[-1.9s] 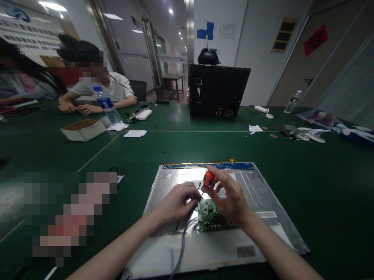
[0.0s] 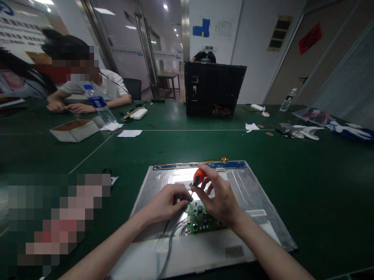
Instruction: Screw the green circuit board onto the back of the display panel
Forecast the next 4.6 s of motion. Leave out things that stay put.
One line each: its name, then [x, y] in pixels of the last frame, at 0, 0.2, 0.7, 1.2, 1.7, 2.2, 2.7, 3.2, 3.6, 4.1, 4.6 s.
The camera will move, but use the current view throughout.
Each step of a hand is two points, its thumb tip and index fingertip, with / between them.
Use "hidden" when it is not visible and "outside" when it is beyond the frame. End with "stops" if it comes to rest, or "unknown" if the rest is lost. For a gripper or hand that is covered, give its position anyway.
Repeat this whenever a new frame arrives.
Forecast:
right hand: [156, 191]/[157, 169] [158, 191]/[159, 165] [154, 187]/[149, 170] [158, 181]/[159, 166] [157, 187]/[155, 171] [157, 192]/[155, 173] [161, 189]/[160, 168] [159, 190]/[158, 168] [158, 188]/[161, 171] [157, 189]/[159, 170] [158, 190]/[162, 171]

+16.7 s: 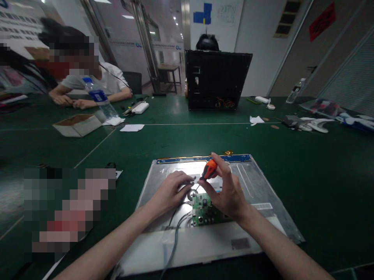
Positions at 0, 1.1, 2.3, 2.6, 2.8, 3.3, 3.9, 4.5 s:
orange and black screwdriver: [208, 170] [209, 171] [213, 171] [215, 171] [218, 171] [216, 185] [210, 191] [212, 190]
small black screw: [192, 182] [189, 181] [192, 181] [189, 182] [194, 196] hidden hidden hidden
left hand: [151, 186]/[153, 187] [147, 184]/[147, 187] [146, 185]/[152, 185] [146, 184]/[146, 187] [149, 198]/[149, 201] [156, 226]/[154, 228] [157, 228]/[156, 228] [149, 229]/[155, 228]
right hand: [160, 183]/[172, 155] [161, 184]/[173, 154] [164, 183]/[176, 152] [165, 184]/[176, 153] [165, 185]/[178, 153] [168, 197]/[177, 166] [165, 203]/[171, 174] [167, 202]/[176, 171]

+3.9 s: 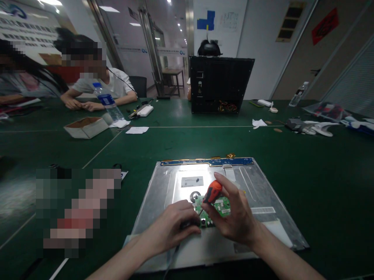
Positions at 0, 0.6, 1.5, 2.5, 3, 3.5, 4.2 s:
orange and black screwdriver: [211, 194] [213, 193] [205, 201] [204, 202] [204, 205] [204, 203] [208, 204]
left hand: [159, 230]/[158, 230] [151, 231]/[157, 230] [154, 227]/[162, 227] stops
right hand: [167, 205]/[174, 177] [169, 204]/[178, 174] [165, 214]/[169, 183] [167, 218]/[166, 187] [165, 219]/[165, 190] [166, 218]/[165, 189] [168, 216]/[165, 187]

